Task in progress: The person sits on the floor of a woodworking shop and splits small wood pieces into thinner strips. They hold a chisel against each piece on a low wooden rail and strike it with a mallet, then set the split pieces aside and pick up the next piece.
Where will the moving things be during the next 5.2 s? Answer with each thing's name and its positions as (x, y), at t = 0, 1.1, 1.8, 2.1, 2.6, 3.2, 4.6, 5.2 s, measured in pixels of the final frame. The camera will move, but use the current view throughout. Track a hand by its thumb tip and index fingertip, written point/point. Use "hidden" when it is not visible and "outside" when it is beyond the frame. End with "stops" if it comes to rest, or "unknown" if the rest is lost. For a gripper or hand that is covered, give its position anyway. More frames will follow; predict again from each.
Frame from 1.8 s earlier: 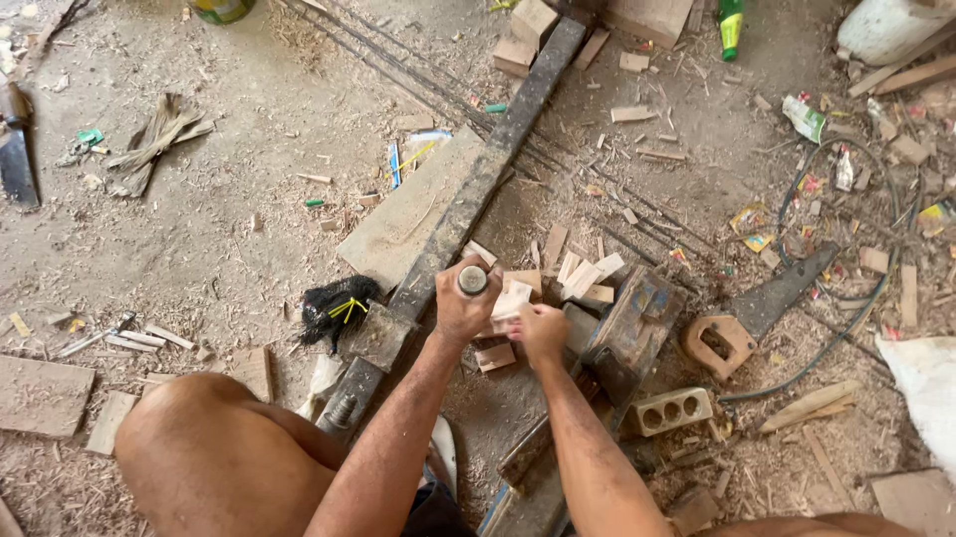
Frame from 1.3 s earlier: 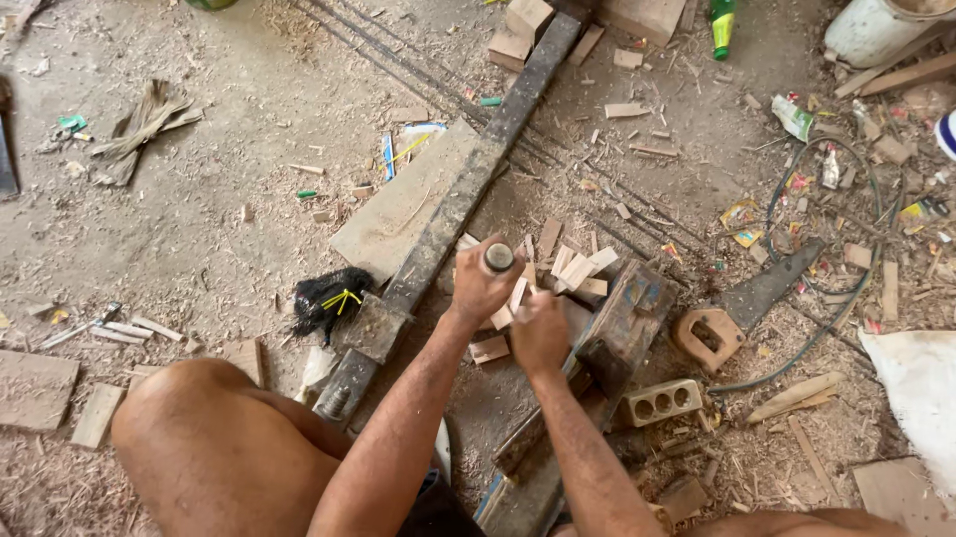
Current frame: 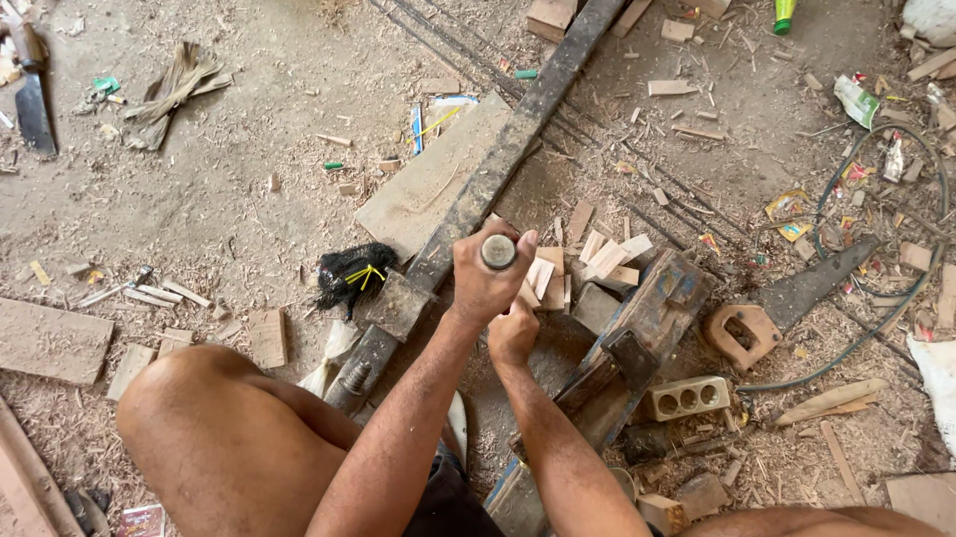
chisel with round-capped handle: (499, 257) (500, 258) (448, 264) (449, 267) (451, 270) (444, 264) (426, 228) (436, 231)
small reddish wood block: (511, 295) hidden (510, 293) (510, 293) (510, 293) (486, 300) (474, 397) (474, 397)
thin pale wood strip: (541, 277) (541, 277) (541, 277) (541, 277) (541, 277) (541, 277) (529, 258) (525, 220)
thin pale wood strip: (527, 292) (527, 292) (527, 292) (527, 292) (527, 292) (527, 292) (513, 264) (531, 241)
left hand: (527, 234)/(514, 252) (524, 239)/(520, 256) (460, 237)/(456, 254) (454, 240)/(451, 256) (459, 244)/(459, 261) (458, 234)/(458, 251) (445, 193)/(445, 215) (458, 197)/(459, 220)
right hand: (496, 296)/(502, 293) (617, 341)/(623, 341) (582, 355)/(613, 376) (582, 356)/(611, 380) (583, 360)/(601, 384) (582, 354)/(611, 373) (521, 278)/(542, 257) (632, 284)/(634, 269)

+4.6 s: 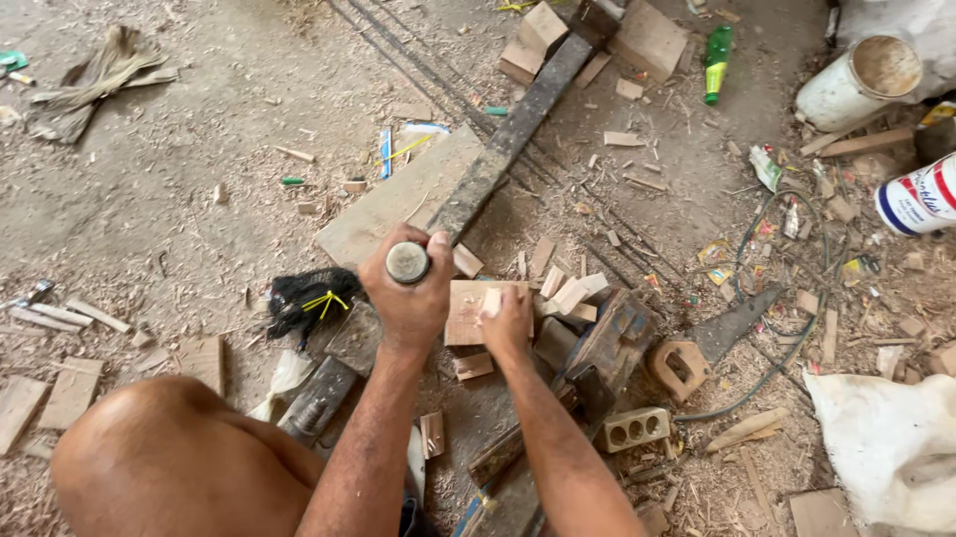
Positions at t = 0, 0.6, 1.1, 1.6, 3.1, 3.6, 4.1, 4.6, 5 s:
chisel with round-capped handle: (412, 265) (421, 269) (414, 271) (447, 286) (494, 274) (499, 269) (498, 276) (496, 263) (511, 250)
dark mallet with wooden handle: (556, 415) (556, 415) (556, 415) (556, 415) (570, 413) (569, 420) (582, 414) (653, 339) (911, 251)
pale wood block: hidden (583, 313) (561, 296) (500, 306) (534, 311) stops
thin pale wood strip: (508, 298) (517, 265) (517, 265) hidden hidden hidden hidden hidden hidden
thin pale wood strip: (491, 303) (518, 285) hidden hidden hidden hidden hidden hidden hidden
left hand: (435, 232)/(433, 253) (447, 236)/(446, 259) (442, 239)/(442, 261) (473, 255)/(467, 275) (512, 245)/(503, 261) (519, 243)/(512, 260) (513, 246)/(510, 261) (520, 238)/(518, 253) (538, 241)/(531, 258)
right hand: (482, 311)/(505, 290) (587, 320)/(589, 306) (565, 311)/(569, 290) (493, 322)/(495, 280) (539, 397)/(541, 433) (546, 401)/(543, 408) (549, 400)/(552, 401) (601, 366)/(604, 363) (744, 286)/(769, 274)

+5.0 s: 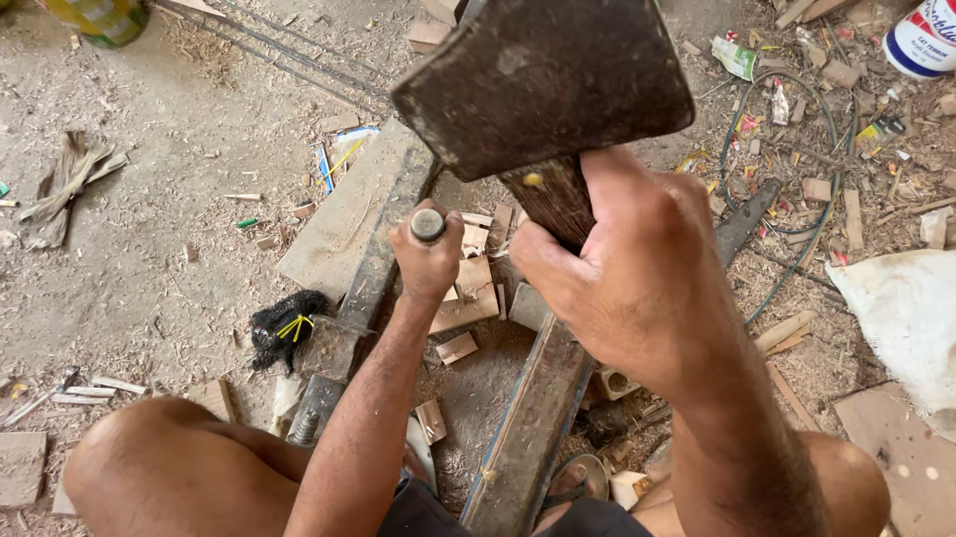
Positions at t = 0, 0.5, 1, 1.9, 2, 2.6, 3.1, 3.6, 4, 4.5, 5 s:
chisel with round-capped handle: (430, 234) (435, 259) (451, 283) (456, 255) (437, 249) (401, 254) (401, 253) (414, 246) (418, 244) (429, 264) (430, 281)
dark mallet with wooden handle: (560, 157) (495, 223) (518, 271) (576, 368) (576, 368) (576, 368) (571, 364) (581, 367) (566, 363) (444, 256) (443, 278)
pale wood block: (448, 292) (448, 292) (448, 292) (417, 288) (419, 288) (432, 289) stops
left hand: (454, 218)/(452, 237) (462, 241)/(460, 251) (466, 261)/(459, 255) (486, 238)/(470, 257) (472, 231)/(462, 250) (416, 228)/(413, 246) (419, 223)/(416, 240) (431, 216)/(429, 234) (443, 224)/(442, 240) (460, 241)/(458, 250) (467, 254)/(468, 242)
right hand: (529, 223)/(551, 204) (499, 267)/(513, 249) (521, 312)/(534, 307) (418, 311)/(424, 301) (427, 304)/(433, 295) (468, 334)/(472, 317) (568, 347)/(573, 343) (565, 371)/(599, 363) (541, 357)/(544, 353) (466, 281)/(478, 273) (470, 301)/(466, 291)

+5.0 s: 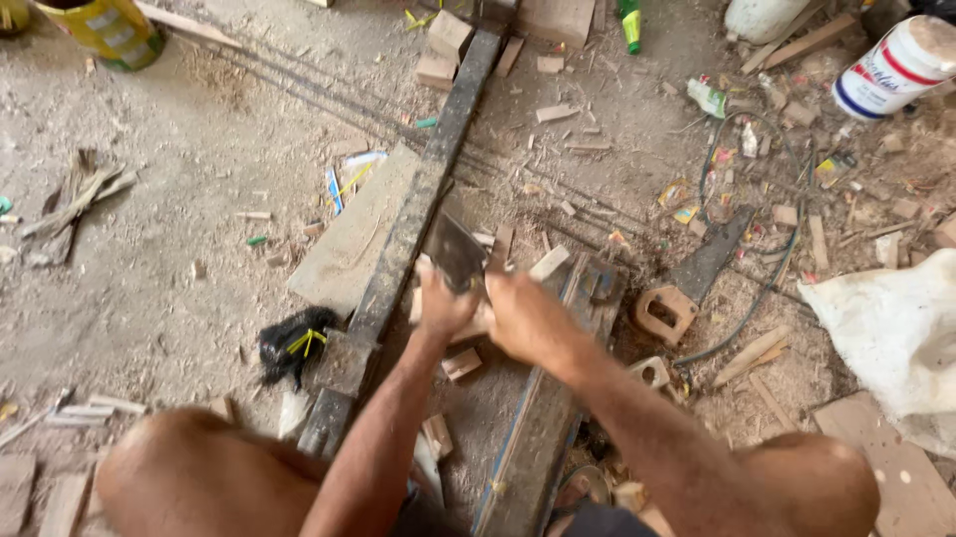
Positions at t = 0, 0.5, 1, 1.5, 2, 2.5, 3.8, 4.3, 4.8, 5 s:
chisel with round-capped handle: (450, 286) (436, 264) (373, 274) (359, 277) (388, 284) (413, 285) (423, 259) (430, 258) (442, 262) (445, 266)
dark mallet with wooden handle: (475, 276) (577, 362) (581, 374) (581, 374) (581, 374) (581, 374) (581, 374) (587, 365) (578, 276) (488, 243)
pale wood block: (452, 294) (452, 294) (418, 383) (429, 321) (438, 313) (443, 315) (446, 303) stops
left hand: (485, 262)/(486, 250) (455, 248)/(447, 262) (392, 238)/(393, 256) (379, 241)/(380, 261) (401, 254)/(401, 271) (423, 259)/(422, 274) (432, 232)/(433, 246) (453, 240)/(448, 256) (465, 246)/(459, 261) (469, 250)/(469, 261)
right hand: (492, 303)/(487, 295) (556, 355)/(565, 371) (415, 414)/(432, 364) (434, 327)/(435, 304) (455, 327)/(442, 296) (452, 324)/(452, 293) (451, 323)/(448, 290) (569, 364)/(577, 362) (551, 317)/(556, 308) (506, 293)/(506, 278)

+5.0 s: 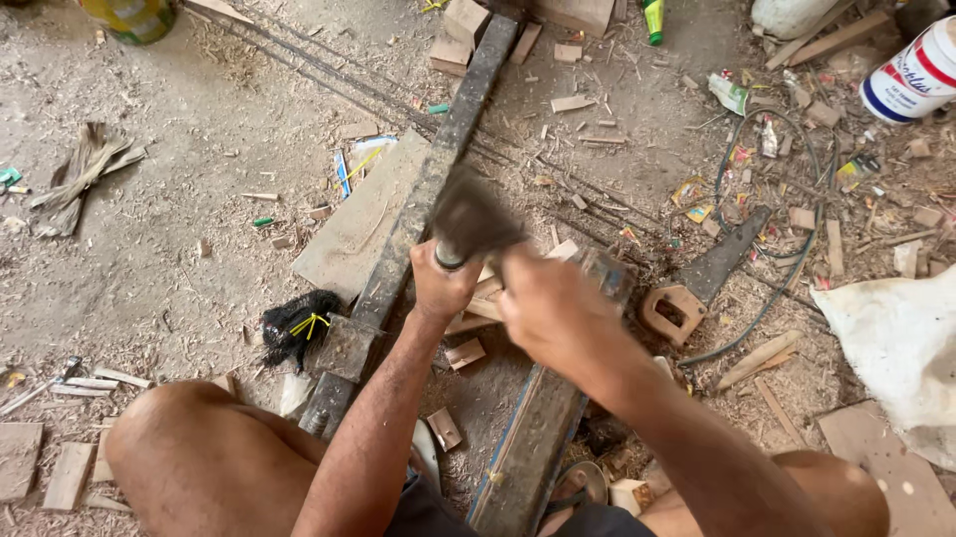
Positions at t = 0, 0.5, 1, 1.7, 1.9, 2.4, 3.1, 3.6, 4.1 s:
chisel with round-capped handle: (450, 261) (446, 283) (414, 259) (313, 267) (358, 270) (414, 279) (427, 266) (435, 252) (445, 257)
dark mallet with wooden handle: (493, 243) (472, 277) (595, 364) (586, 373) (586, 373) (586, 373) (586, 373) (592, 374) (504, 216)
pale wood block: (452, 302) (452, 302) (452, 302) (417, 306) (442, 310) (444, 310) (453, 307) hidden hidden
left hand: (474, 246)/(473, 257) (490, 266)/(486, 252) (435, 246)/(430, 259) (355, 231)/(353, 254) (390, 241)/(386, 263) (426, 248)/(423, 264) (432, 229)/(432, 248) (462, 235)/(458, 254) (470, 240)/(469, 244)
right hand: (510, 293)/(510, 278) (497, 308)/(492, 282) (569, 351)/(574, 359) (435, 314)/(434, 287) (460, 315)/(459, 287) (458, 313)/(460, 286) (488, 317)/(485, 288) (578, 354)/(586, 359) (507, 263)/(517, 253)

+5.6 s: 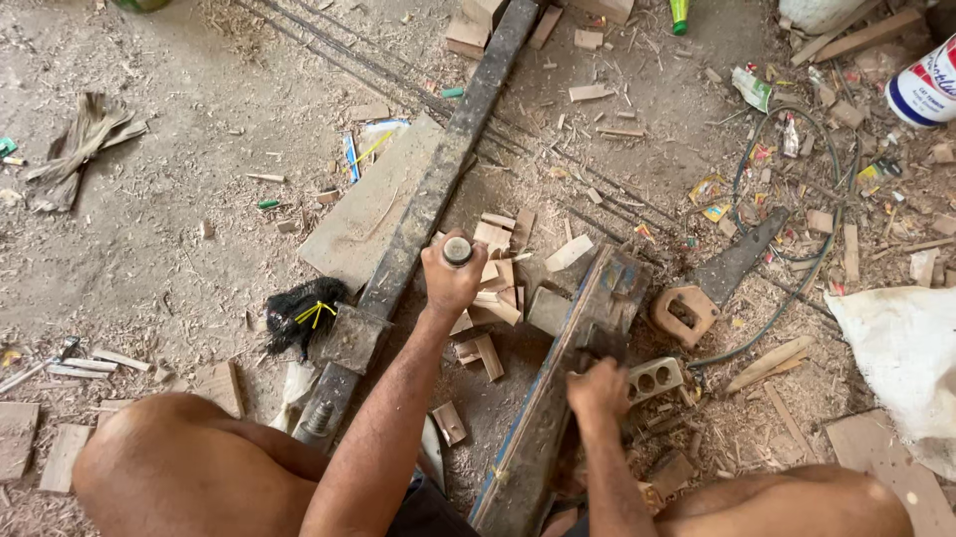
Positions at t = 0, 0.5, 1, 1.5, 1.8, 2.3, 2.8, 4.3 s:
chisel with round-capped handle: (457, 255) (447, 242) (448, 257) (453, 256) (450, 272) (408, 268) (414, 263) (417, 252)
pale wood block: (462, 319) (470, 315) (480, 291) (483, 295) (472, 291) (454, 285) (449, 294) (456, 301)
left hand: (484, 240)/(476, 257) (474, 226)/(467, 243) (475, 238)/(472, 254) (479, 245)/(472, 256) (476, 254)/(474, 265) (445, 252)/(446, 265) (427, 232)/(422, 248) (422, 217)/(426, 233)
right hand: (567, 369)/(590, 365) (458, 337)/(461, 320) (482, 277)/(477, 259) (494, 289)/(487, 282) (463, 261)/(452, 261) (447, 284)/(445, 280) (454, 288)/(445, 278) (465, 303)/(464, 275)

